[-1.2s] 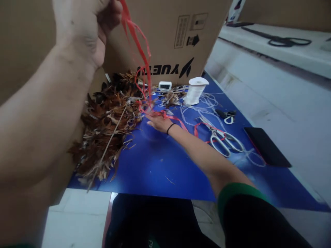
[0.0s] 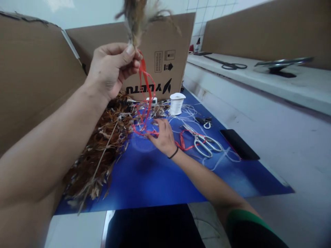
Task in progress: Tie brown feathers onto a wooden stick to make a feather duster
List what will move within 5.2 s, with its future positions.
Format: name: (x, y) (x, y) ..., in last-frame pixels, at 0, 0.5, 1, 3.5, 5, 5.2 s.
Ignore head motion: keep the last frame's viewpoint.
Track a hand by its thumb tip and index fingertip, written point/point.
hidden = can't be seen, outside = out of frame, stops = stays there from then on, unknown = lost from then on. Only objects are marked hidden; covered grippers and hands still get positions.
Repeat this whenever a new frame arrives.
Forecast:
small brown feather bunch: (138, 19) (149, 32) (155, 31) (103, 43) (135, 93) (142, 92)
red raffia ribbon: (148, 117) (155, 112) (155, 110) (168, 75) (166, 128) (162, 127)
left hand: (135, 46)/(138, 54) (145, 58)/(148, 62) (147, 59)/(149, 62) (102, 59)/(102, 60) (132, 103)/(133, 103) (138, 101)/(138, 101)
right hand: (149, 133)/(150, 126) (157, 119)/(158, 113) (157, 112)/(157, 108) (234, 94)/(228, 98) (193, 135)/(189, 134) (167, 138)/(163, 136)

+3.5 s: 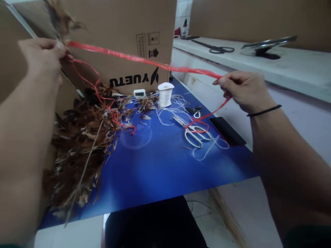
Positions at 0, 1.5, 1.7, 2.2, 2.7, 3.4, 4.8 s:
small brown feather bunch: (62, 22) (116, 86) (123, 84) (121, 89) (150, 114) (148, 121) (109, 120)
red raffia ribbon: (147, 62) (153, 122) (149, 121) (142, 118) (150, 123) stops
left hand: (65, 44)/(66, 47) (114, 98)/(115, 98) (120, 95)/(120, 96) (120, 97)/(118, 98) (149, 126)/(151, 126) (148, 131)/(149, 132) (113, 126)/(114, 127)
right hand: (220, 80)/(214, 85) (183, 127)/(179, 126) (156, 132)/(152, 131) (142, 127)/(139, 128) (155, 123)/(156, 122) (151, 129)/(154, 124) (181, 115)/(182, 111)

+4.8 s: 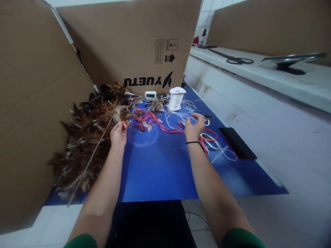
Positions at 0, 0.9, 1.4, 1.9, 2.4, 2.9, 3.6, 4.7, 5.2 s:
small brown feather bunch: (119, 115) (129, 119) (121, 117) (125, 120) (131, 121) (137, 123) stops
thin red tying strand: hidden (137, 131) (136, 130) (136, 131) (137, 132) (140, 134) (140, 135) (142, 140) (142, 140)
left hand: (122, 121)/(123, 123) (132, 130)/(132, 130) (124, 127)/(124, 127) (128, 128)/(127, 128) (133, 131)/(134, 130) (138, 132)/(139, 133) stops
right hand: (190, 120)/(192, 115) (141, 132)/(137, 133) (143, 133)/(140, 134) (141, 133)/(141, 132) (138, 135)/(139, 133) (140, 134)/(141, 134) (142, 133)/(142, 134) (141, 133)/(140, 132) (143, 133)/(142, 134)

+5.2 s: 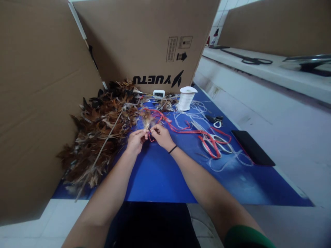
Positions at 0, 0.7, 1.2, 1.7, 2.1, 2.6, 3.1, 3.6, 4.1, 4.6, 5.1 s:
small brown feather bunch: (147, 121) (128, 116) (121, 115) (125, 115) (145, 118) (142, 117) (149, 121) (152, 123) stops
thin red tying strand: (151, 138) (147, 124) (148, 126) (150, 128) (151, 130) (153, 128) (157, 129) (156, 132) stops
left hand: (148, 130)/(149, 131) (132, 126)/(132, 125) (124, 124)/(124, 124) (129, 124)/(129, 124) (146, 128)/(145, 128) (143, 127)/(143, 127) (151, 131)/(151, 131) (153, 132)/(153, 132) (154, 132)/(154, 133) stops
right hand: (152, 131)/(151, 132) (163, 122)/(164, 123) (212, 112)/(213, 112) (228, 115)/(227, 113) (152, 136)/(152, 124) (160, 129)/(159, 132) (161, 128)/(161, 132) (158, 131)/(158, 135) (159, 133)/(157, 134) stops

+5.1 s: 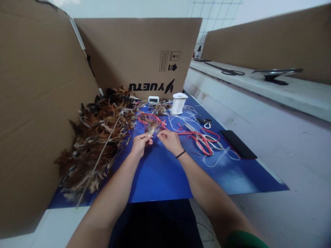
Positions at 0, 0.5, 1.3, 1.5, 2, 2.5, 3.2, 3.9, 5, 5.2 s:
small brown feather bunch: (152, 127) (152, 128) (152, 127) (152, 127) (155, 128) (158, 139) (169, 147) hidden (158, 127) (160, 126)
thin red tying strand: (155, 136) (154, 137) (155, 136) (154, 137) (154, 137) (156, 139) (160, 142) (152, 137) (151, 133) (152, 132)
left hand: (153, 135)/(152, 137) (153, 135)/(153, 137) (153, 135)/(153, 135) (153, 135)/(153, 135) (153, 135)/(152, 137) (154, 143)/(157, 144) (160, 147)/(158, 152) unknown

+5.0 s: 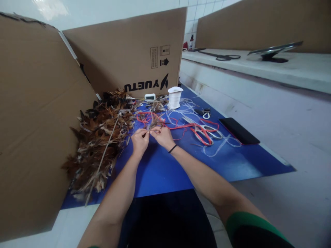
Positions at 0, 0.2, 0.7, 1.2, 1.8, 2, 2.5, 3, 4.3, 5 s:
small brown feather bunch: (155, 124) (157, 123) (159, 117) (155, 120) (152, 128) (153, 129) (154, 135) (153, 136) (151, 135) (154, 138)
thin red tying strand: (149, 131) (149, 129) (152, 130) (151, 130) (149, 132) (150, 133) (155, 135) (155, 136) (154, 138) (152, 135)
left hand: (148, 132)/(151, 133) (150, 132)/(153, 133) (148, 129)/(151, 130) (150, 130)/(150, 130) (149, 129)/(147, 131) (150, 129)/(148, 131) (155, 135)/(152, 134) (157, 138)/(153, 138) (156, 138)/(151, 137) (153, 138)/(150, 136)
right hand: (151, 132)/(150, 133) (150, 129)/(152, 132) (155, 125)/(157, 129) (152, 129)/(157, 132) (152, 134)/(156, 135) (153, 135)/(157, 136) (159, 137)/(158, 138) (158, 134)/(157, 135) (157, 137)/(155, 139) (156, 138)/(153, 137)

